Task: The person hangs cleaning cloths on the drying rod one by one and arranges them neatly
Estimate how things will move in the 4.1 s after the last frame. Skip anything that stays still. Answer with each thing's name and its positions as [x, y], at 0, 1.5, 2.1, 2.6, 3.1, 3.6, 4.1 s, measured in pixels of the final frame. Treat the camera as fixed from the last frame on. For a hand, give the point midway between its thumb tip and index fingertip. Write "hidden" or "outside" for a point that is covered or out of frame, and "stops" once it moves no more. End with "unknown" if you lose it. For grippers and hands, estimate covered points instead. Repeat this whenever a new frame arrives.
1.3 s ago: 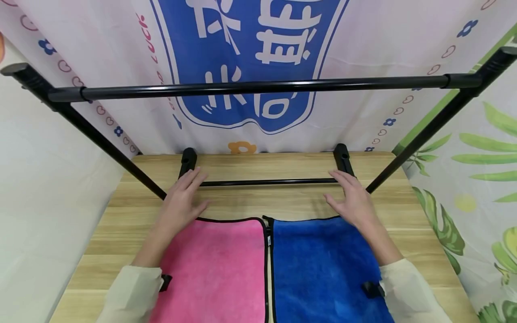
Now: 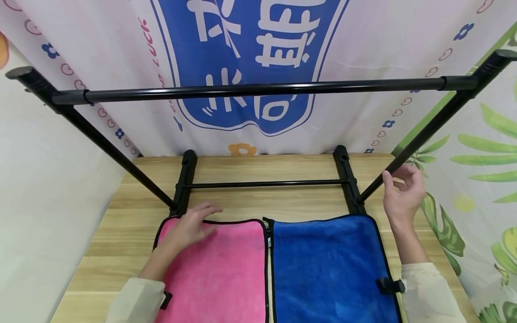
left hand: [213, 219] [218, 245] [220, 252] [222, 253] [223, 254] [225, 253] [227, 244]

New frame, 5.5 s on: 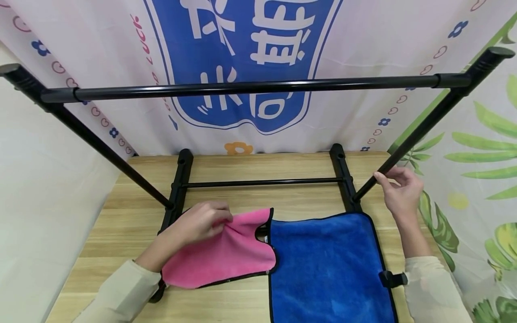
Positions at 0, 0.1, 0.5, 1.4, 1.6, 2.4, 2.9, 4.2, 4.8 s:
pink cleaning cloth with black trim: [221, 250] [221, 249] [222, 238] [226, 222] [226, 221] [221, 216] [220, 205] [210, 180] [200, 168]
left hand: [221, 223] [220, 222] [218, 216] [219, 206] [219, 205] [215, 192] [210, 182] [187, 147] [169, 130]

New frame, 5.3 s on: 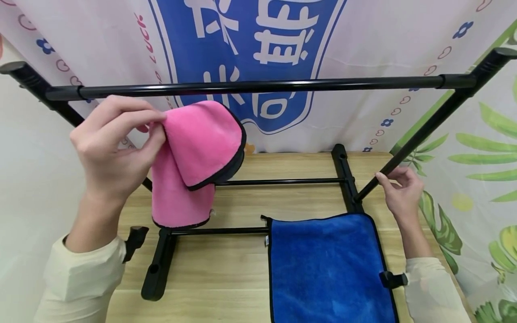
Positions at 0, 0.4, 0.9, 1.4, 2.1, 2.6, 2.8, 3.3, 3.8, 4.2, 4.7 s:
pink cleaning cloth with black trim: [192, 161] [183, 152] [181, 146] [178, 145] [173, 145] [171, 145] [171, 144] [174, 146] [180, 153] [189, 159] [205, 158]
left hand: [151, 113] [138, 96] [139, 90] [138, 88] [134, 86] [132, 81] [133, 81] [135, 87] [145, 98] [163, 112] [175, 118]
right hand: [375, 173] [375, 174] [375, 173] [379, 171] [357, 164] [300, 162] [277, 160] [235, 136] [218, 122] [207, 117] [194, 117]

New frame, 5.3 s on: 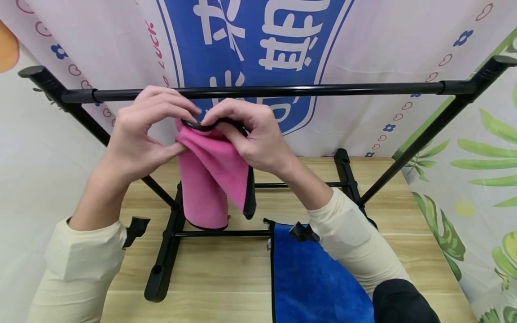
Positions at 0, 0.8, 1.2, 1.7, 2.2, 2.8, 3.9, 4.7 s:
pink cleaning cloth with black trim: [213, 170] [227, 159] [248, 171] [241, 160] [243, 159] [232, 152] [223, 148] [207, 130]
left hand: [192, 128] [181, 133] [212, 144] [200, 149] [180, 142] [152, 126] [112, 111] [88, 72]
right hand: [204, 124] [233, 94] [229, 93] [244, 84] [258, 93] [274, 97] [288, 94] [295, 78]

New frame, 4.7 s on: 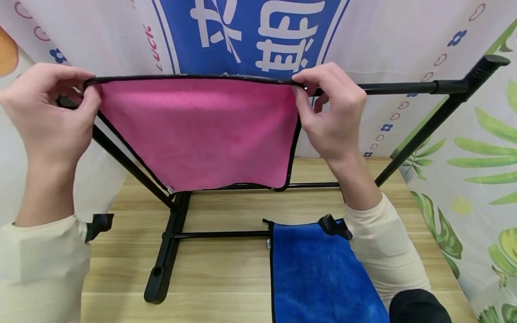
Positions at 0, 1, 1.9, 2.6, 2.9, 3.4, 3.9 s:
pink cleaning cloth with black trim: [204, 132] [206, 124] [206, 130] [208, 128] [208, 129] [205, 120] [206, 116]
left hand: [86, 75] [102, 64] [109, 86] [106, 94] [104, 90] [102, 70] [108, 62]
right hand: [290, 79] [290, 68] [285, 92] [287, 90] [289, 85] [289, 71] [288, 60]

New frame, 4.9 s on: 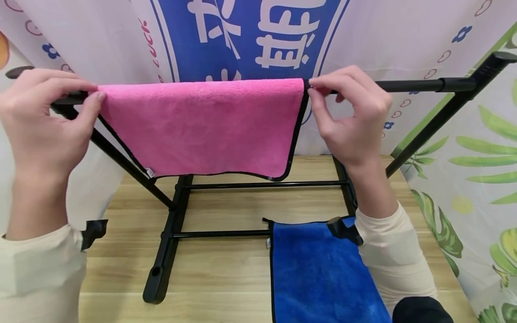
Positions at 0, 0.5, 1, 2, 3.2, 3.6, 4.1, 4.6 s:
pink cleaning cloth with black trim: [206, 126] [203, 127] [201, 127] [196, 122] [199, 127] [191, 125] [169, 122] [159, 123]
left hand: [90, 85] [86, 103] [87, 104] [79, 87] [95, 116] [66, 95] [42, 93] [37, 92]
right hand: [304, 84] [295, 97] [297, 92] [294, 91] [291, 108] [293, 94] [272, 105] [256, 102]

